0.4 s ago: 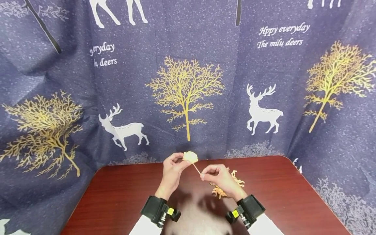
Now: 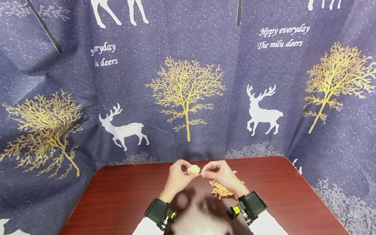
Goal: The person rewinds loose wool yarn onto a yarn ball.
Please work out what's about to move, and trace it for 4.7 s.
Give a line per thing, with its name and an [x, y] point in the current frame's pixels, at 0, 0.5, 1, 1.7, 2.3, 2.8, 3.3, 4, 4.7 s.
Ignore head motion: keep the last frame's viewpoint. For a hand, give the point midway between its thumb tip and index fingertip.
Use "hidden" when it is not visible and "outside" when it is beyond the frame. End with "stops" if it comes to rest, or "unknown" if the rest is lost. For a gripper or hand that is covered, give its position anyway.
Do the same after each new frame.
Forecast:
small pale yellow yarn ball: [194, 170] [203, 188] [196, 162] [200, 183] [201, 172] [189, 164] [200, 192] [196, 165] [201, 185]
left hand: [192, 172] [200, 188] [193, 164] [197, 183] [198, 174] [187, 166] [196, 191] [194, 167] [198, 186]
right hand: [201, 174] [202, 163] [198, 173] [201, 170] [200, 172] [200, 179] [202, 169] [198, 176] [200, 170]

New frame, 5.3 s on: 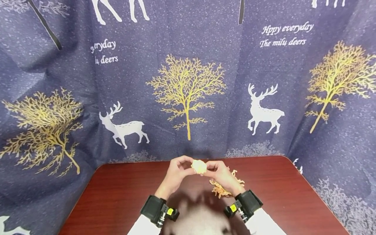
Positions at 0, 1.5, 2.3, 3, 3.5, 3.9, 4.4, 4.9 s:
small pale yellow yarn ball: [199, 167] [204, 177] [193, 161] [192, 162] [193, 163] [192, 165] [197, 177] [200, 175]
left hand: [195, 168] [201, 177] [189, 163] [189, 161] [191, 163] [191, 164] [197, 176] [199, 175]

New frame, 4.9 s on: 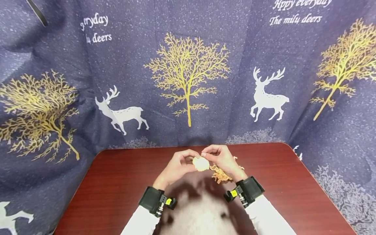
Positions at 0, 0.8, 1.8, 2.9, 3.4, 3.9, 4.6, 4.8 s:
small pale yellow yarn ball: [201, 164] [193, 149] [200, 161] [196, 150] [203, 164] [197, 151] [194, 148] [194, 152]
left hand: [200, 164] [191, 150] [198, 161] [193, 152] [201, 163] [194, 153] [191, 149] [194, 153]
right hand: [201, 155] [197, 162] [201, 157] [198, 163] [202, 151] [199, 157] [197, 161] [198, 159]

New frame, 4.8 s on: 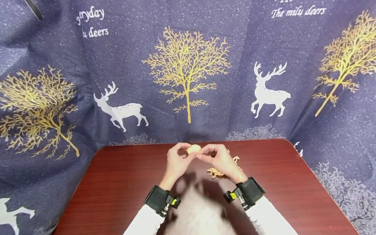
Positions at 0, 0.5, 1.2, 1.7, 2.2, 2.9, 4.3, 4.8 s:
small pale yellow yarn ball: [194, 149] [203, 165] [190, 139] [199, 157] [209, 172] [185, 138] [192, 140] [194, 140]
left hand: [194, 150] [200, 164] [188, 142] [197, 158] [205, 173] [182, 141] [188, 143] [189, 143]
right hand: [197, 156] [200, 152] [200, 158] [205, 154] [206, 146] [212, 161] [202, 149] [192, 149]

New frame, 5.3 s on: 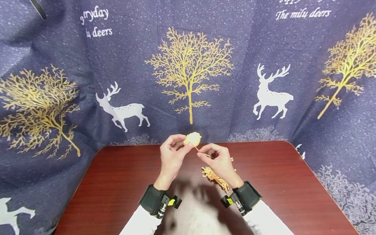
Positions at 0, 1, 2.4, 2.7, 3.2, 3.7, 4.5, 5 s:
small pale yellow yarn ball: [193, 139] [197, 153] [195, 142] [196, 144] [200, 159] [204, 159] [198, 158] [207, 165]
left hand: [189, 142] [196, 153] [192, 142] [193, 144] [200, 159] [200, 161] [197, 161] [203, 166]
right hand: [198, 153] [202, 151] [199, 158] [199, 160] [204, 153] [205, 153] stops

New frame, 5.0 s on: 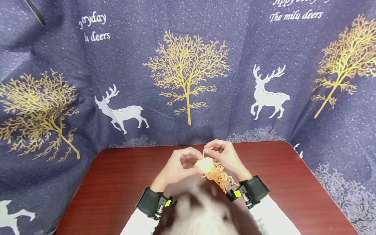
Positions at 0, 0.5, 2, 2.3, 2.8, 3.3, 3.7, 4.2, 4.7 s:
small pale yellow yarn ball: [205, 165] [193, 141] [199, 143] [201, 149] [189, 128] [198, 150] [195, 148] [190, 129] [190, 133]
loose tangle of orange-yellow yarn: [220, 176] [215, 179] [216, 172] [216, 174] [214, 173] [216, 168] [214, 168] [213, 168] [212, 167]
left hand: [201, 166] [189, 144] [197, 142] [197, 149] [185, 129] [196, 149] [191, 147] [187, 131] [187, 135]
right hand: [204, 151] [199, 161] [200, 136] [200, 134] [195, 146] [201, 137] [200, 139] [194, 148] [199, 144]

